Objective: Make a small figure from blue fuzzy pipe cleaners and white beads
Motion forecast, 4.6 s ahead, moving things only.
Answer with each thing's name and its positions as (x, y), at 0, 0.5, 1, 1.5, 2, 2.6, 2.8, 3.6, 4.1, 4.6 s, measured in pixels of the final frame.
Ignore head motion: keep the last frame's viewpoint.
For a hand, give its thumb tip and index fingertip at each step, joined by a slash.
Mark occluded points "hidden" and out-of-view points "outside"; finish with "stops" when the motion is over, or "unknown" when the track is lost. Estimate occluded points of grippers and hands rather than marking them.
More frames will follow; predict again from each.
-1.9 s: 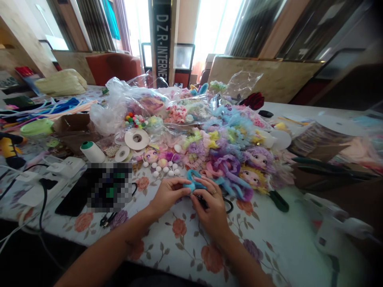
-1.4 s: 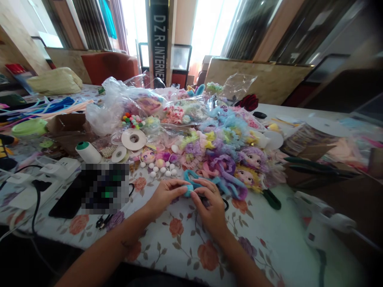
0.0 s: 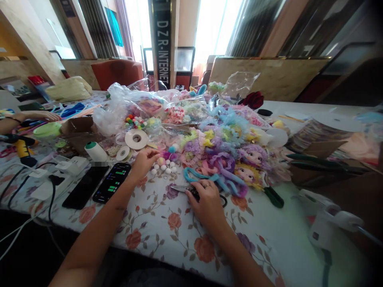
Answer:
blue fuzzy pipe cleaner: (193, 174) (193, 174) (193, 174) (193, 174) (191, 176) (233, 168) (242, 172) (180, 186) (206, 180) (209, 187)
white bead with pearl loop: (153, 164) (154, 166) (152, 166) (172, 181) (171, 183) (176, 193) (176, 194) (175, 194) (171, 185) (168, 181)
black-handled scissors: (194, 191) (192, 192) (189, 198) (195, 203) (190, 211) stops
left hand: (160, 154)/(161, 154) (156, 174)/(157, 171) (155, 166)/(157, 162) (172, 181)/(173, 176) (174, 182)/(176, 181) (178, 195)/(181, 194) (178, 195)/(180, 195) (177, 193)/(180, 196) (173, 183)/(174, 189) (172, 180)/(171, 184)
right hand: (188, 189)/(189, 184) (186, 192)/(188, 189) (181, 201)/(185, 198) (201, 184)/(199, 186) (188, 192)/(186, 195) (250, 177)/(248, 164) (256, 169)/(251, 170) (179, 190)/(180, 196) (217, 177)/(219, 182) (226, 185)/(225, 187)

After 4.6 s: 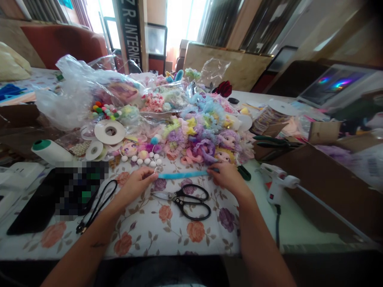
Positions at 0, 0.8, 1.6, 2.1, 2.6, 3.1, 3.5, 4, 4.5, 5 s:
blue fuzzy pipe cleaner: (194, 174) (198, 169) (192, 164) stops
white bead with pearl loop: (155, 175) (164, 181) (151, 168) (152, 167) (148, 161) (150, 164) (139, 160) (152, 165) (109, 154) (82, 158)
white hot glue gun: (278, 180) (278, 180) (278, 180) (278, 177) (192, 179) (186, 183) (194, 179) (189, 182) stops
left hand: (159, 174)/(158, 177) (166, 183)/(167, 184) (154, 167)/(151, 162) (155, 169)/(153, 163) (147, 162)/(146, 158) (149, 165)/(145, 161) (140, 159)/(136, 157) (152, 166)/(150, 160) (109, 149)/(107, 152) (75, 151)/(77, 154)
right hand: (208, 169)/(208, 171) (220, 173)/(218, 172) (282, 195)/(292, 197) (262, 182)/(263, 184) (183, 192)/(176, 186) (177, 195)/(173, 195) (186, 189)/(179, 191) (179, 193)/(175, 197) stops

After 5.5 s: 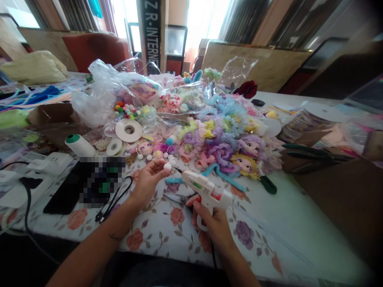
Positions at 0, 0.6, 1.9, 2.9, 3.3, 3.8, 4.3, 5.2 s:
right hand: (194, 198)/(189, 203) (190, 200)/(190, 206) (190, 200)/(190, 213) (191, 199)/(191, 214) (190, 200)/(192, 217) (190, 200)/(190, 213) (190, 200)/(192, 217) (190, 200)/(191, 214)

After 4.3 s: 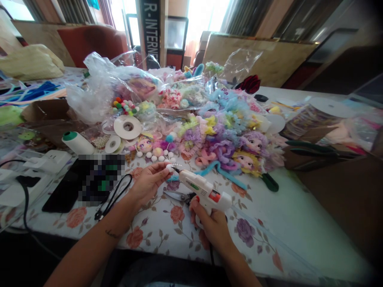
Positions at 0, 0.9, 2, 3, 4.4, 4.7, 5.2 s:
white bead with pearl loop: (170, 168) (169, 168) (169, 167) (168, 166) (161, 160) (161, 160) (158, 158)
white hot glue gun: (205, 192) (205, 192) (206, 192) (206, 192) (320, 200) stops
left hand: (171, 168)/(171, 164) (171, 169)/(168, 165) (170, 168)/(168, 163) (170, 167)/(168, 163) (161, 162)/(158, 156) (161, 162)/(158, 156) (159, 159)/(155, 154)

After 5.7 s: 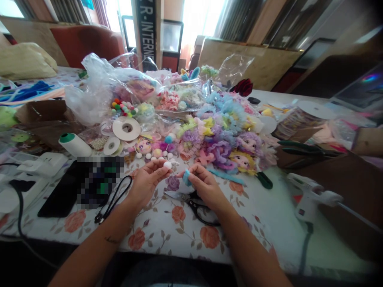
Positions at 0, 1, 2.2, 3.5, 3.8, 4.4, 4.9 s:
blue fuzzy pipe cleaner: (213, 171) (212, 172) (212, 173) (196, 185) (221, 182) (221, 184) (219, 185)
white bead with pearl loop: (168, 165) (176, 175) (176, 175) (175, 173) (177, 175) (180, 177) (176, 172)
left hand: (168, 166)/(166, 162) (179, 179)/(176, 171) (180, 180)/(178, 171) (176, 176)/(174, 168) (180, 179)/(179, 171) (182, 182)/(181, 172) (178, 174)/(177, 167)
right hand: (189, 172)/(189, 177) (185, 176)/(185, 179) (184, 178)/(179, 178) (185, 181)/(179, 170) (186, 181)/(180, 176) (180, 182)/(177, 179) (180, 184)/(177, 172)

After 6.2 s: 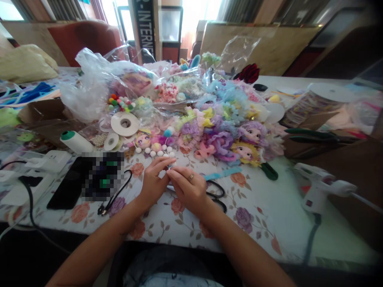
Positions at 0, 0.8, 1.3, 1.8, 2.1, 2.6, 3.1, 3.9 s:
blue fuzzy pipe cleaner: (211, 177) (189, 177) (189, 177) (189, 177) (190, 175) (190, 179) stops
white bead with pearl loop: (170, 166) (175, 163) (176, 165) (176, 167) (176, 168) (173, 174) (174, 170) (174, 171)
left hand: (171, 169)/(176, 160) (172, 164)/(174, 157) (175, 165)/(177, 160) (175, 166)/(176, 162) (175, 168)/(178, 164) (174, 179)/(178, 171) (175, 175)/(176, 165) (173, 171)/(173, 167)
right hand: (173, 176)/(166, 172) (176, 171)/(178, 169) (180, 169)/(179, 170) (180, 169)/(179, 169) (181, 169)/(180, 169) (178, 175)/(177, 175) stops

